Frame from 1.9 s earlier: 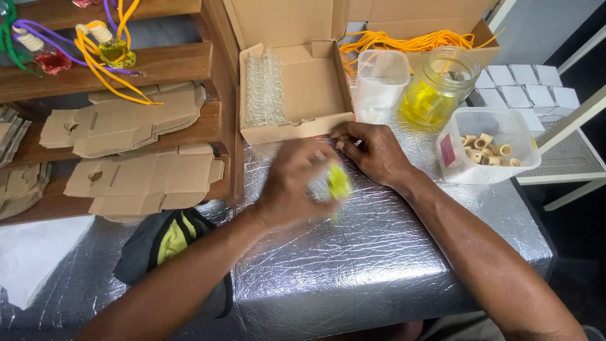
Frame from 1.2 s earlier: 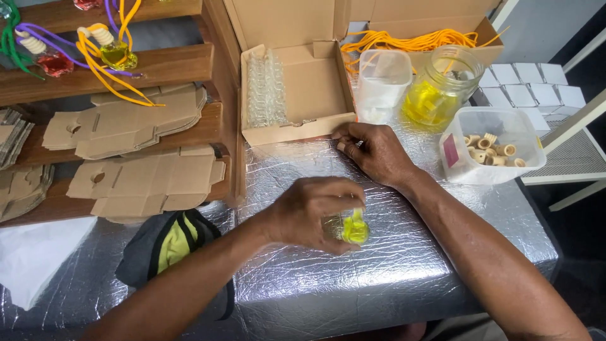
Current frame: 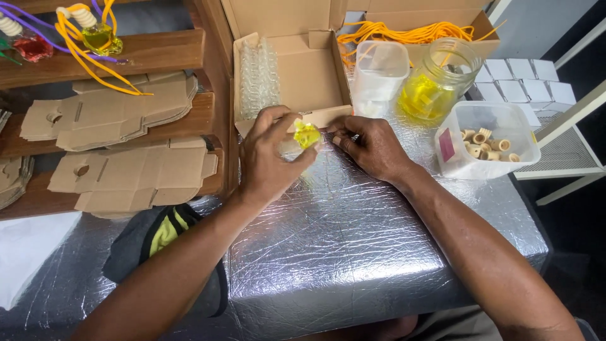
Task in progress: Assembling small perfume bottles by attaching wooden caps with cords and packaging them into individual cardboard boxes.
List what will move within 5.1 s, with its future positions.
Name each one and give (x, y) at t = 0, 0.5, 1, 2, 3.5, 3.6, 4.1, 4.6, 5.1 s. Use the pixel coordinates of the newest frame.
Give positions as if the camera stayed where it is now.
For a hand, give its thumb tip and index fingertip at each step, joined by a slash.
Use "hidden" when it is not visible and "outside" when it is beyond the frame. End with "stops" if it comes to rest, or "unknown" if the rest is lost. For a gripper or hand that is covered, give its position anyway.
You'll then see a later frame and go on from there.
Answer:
small glass bottle of yellow perfume: (306, 135) (348, 216) (311, 144) (316, 148) (321, 148) (321, 147) (319, 142) stops
left hand: (312, 149)/(302, 122) (347, 232)/(354, 197) (314, 158)/(302, 130) (317, 163)/(310, 134) (319, 166)/(324, 131) (319, 167)/(326, 128) (318, 154)/(316, 127) (310, 157)/(310, 138) (319, 147)/(309, 135)
right hand: (332, 137)/(329, 131) (334, 136)/(329, 131) (334, 138)/(328, 132) (332, 138)/(327, 133) (326, 153)/(321, 135) (325, 153)/(323, 133) (324, 146)/(325, 136) (338, 135)/(332, 124) (499, 115)/(486, 111)

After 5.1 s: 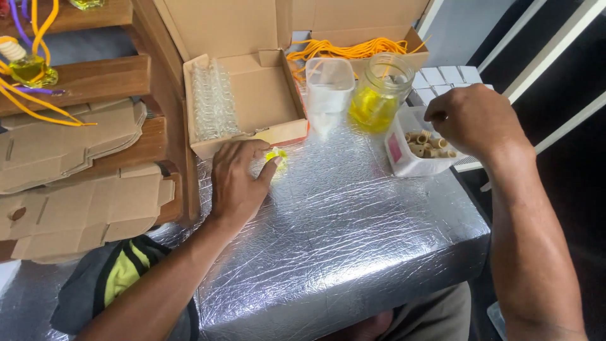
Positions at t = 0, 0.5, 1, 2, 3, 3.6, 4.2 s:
ribbed wooden cap: hidden hidden hidden (319, 199) (324, 219) (323, 219) (310, 194)
left hand: (279, 160)/(268, 150) (309, 203)/(302, 201) (310, 205)/(304, 202) (328, 216)/(318, 185) (325, 226)/(328, 216) (324, 225)/(327, 215) (312, 202)/(319, 193)
right hand: (434, 117)/(423, 113) (415, 133)/(405, 129) (423, 146)/(401, 132) (316, 193)/(313, 178) (306, 66)/(307, 62) (303, 64)/(303, 56) outside

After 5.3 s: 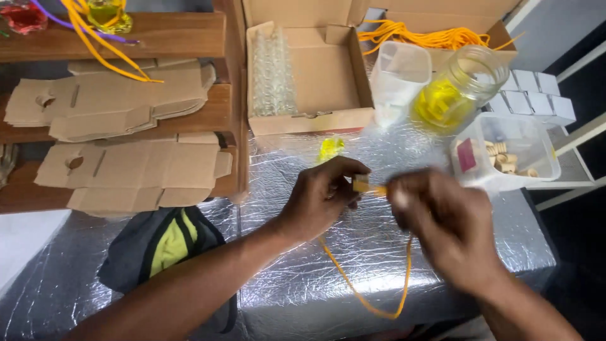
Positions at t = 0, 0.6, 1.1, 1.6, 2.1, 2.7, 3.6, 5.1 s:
ribbed wooden cap: (361, 184) (355, 177) stops
orange cord: (393, 315) (399, 221) stops
left hand: (357, 189)/(365, 174) (357, 187)/(359, 168) (352, 185)/(357, 170) (355, 184)/(361, 161) (348, 183)/(358, 168) (346, 174)/(363, 167) (347, 169)/(363, 160) (347, 170)/(358, 163)
right hand: (397, 192)/(387, 197) (383, 160)/(375, 152) (378, 165)/(378, 166) (377, 167)/(375, 166) (379, 166)/(375, 168) (374, 166)/(372, 166) (372, 171)/(369, 172) (367, 167)/(366, 173)

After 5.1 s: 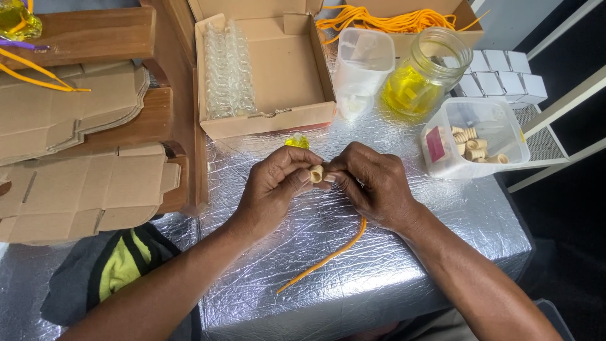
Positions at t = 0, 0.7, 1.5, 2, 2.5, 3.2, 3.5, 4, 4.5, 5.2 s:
ribbed wooden cap: (316, 173) (318, 177) (322, 187) (322, 180) (314, 166) (320, 171) (320, 171) (323, 166) (333, 155) (334, 160)
orange cord: (364, 224) (363, 222) (367, 228) (368, 227) (369, 227) (371, 226) (370, 227) (373, 223) (376, 216) (319, 168)
left hand: (309, 170)/(321, 161) (311, 171)/(321, 164) (322, 176)/(320, 175) (316, 170)/(323, 167) (304, 160)/(316, 156) (320, 183)/(325, 162) (311, 178)/(319, 157) (306, 172)/(314, 166) (266, 142)/(276, 148) (232, 120)/(233, 124)
right hand: (329, 166)/(329, 172) (321, 176)/(324, 173) (315, 193)/(315, 172) (321, 183)/(323, 170) (321, 171)/(322, 168) (331, 167)/(327, 171) (326, 170)/(320, 171) (325, 175)/(321, 166) (333, 162)/(332, 159) (338, 166)/(337, 164)

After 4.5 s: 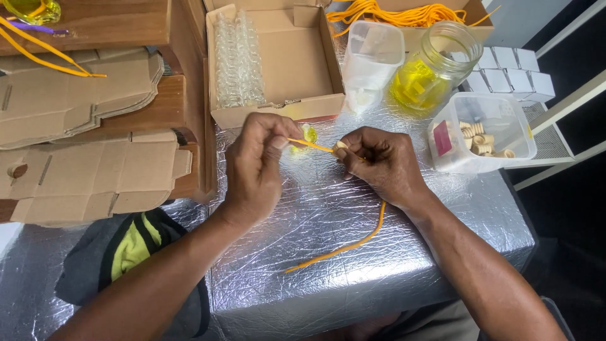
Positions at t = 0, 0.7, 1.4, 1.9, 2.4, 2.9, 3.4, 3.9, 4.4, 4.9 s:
ribbed wooden cap: (341, 147) (341, 152) (328, 156) (331, 155) hidden hidden hidden hidden hidden (357, 194)
orange cord: (383, 207) (328, 158) (334, 160) (320, 169) (322, 168) (322, 168) (331, 177) (333, 180) (326, 161) (333, 178)
left hand: (277, 131)/(286, 137) (247, 107)/(247, 112) (282, 129)/(286, 129) (298, 139)/(301, 140) (310, 151)/(318, 136) (310, 151)/(318, 145) (317, 162)/(329, 151) (312, 158)/(324, 159) (289, 124)/(293, 114) (308, 146)/(318, 145)
right hand: (341, 154)/(340, 150) (345, 158)/(344, 156) (343, 253)/(336, 238) (347, 185)/(348, 182) (337, 160)/(333, 154) (336, 163)/(332, 158) (327, 167)/(323, 159) (327, 173)/(320, 167) (331, 166)/(326, 171) (335, 181)/(332, 183)

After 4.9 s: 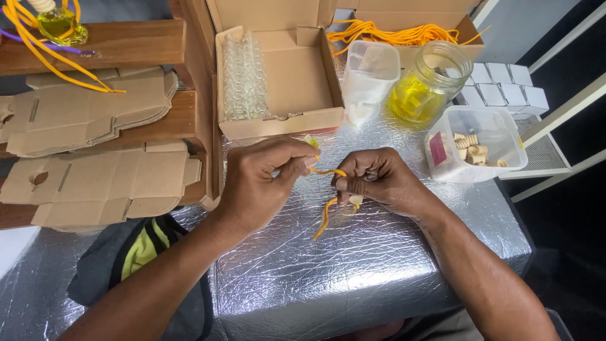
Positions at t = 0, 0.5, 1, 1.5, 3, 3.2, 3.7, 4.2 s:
ribbed wooden cap: (356, 200) hidden hidden hidden (328, 201) (330, 198) hidden hidden
orange cord: (333, 185) (313, 217) (329, 181) (333, 183) (314, 193) (319, 205) (339, 206) (339, 211)
left hand: (309, 154)/(319, 153) (307, 153)/(315, 148) (308, 161)/(318, 149) (316, 162)/(321, 155) (284, 146)/(303, 142) (304, 163)/(323, 161) (332, 176)/(334, 162) (329, 179)/(333, 176)
right hand: (335, 188)/(332, 190) (303, 232)/(303, 220) (337, 171)/(340, 173) (344, 166)/(346, 171) (330, 189)/(320, 164) (330, 188)/(319, 172) (325, 184)/(316, 183) (323, 188)/(320, 191)

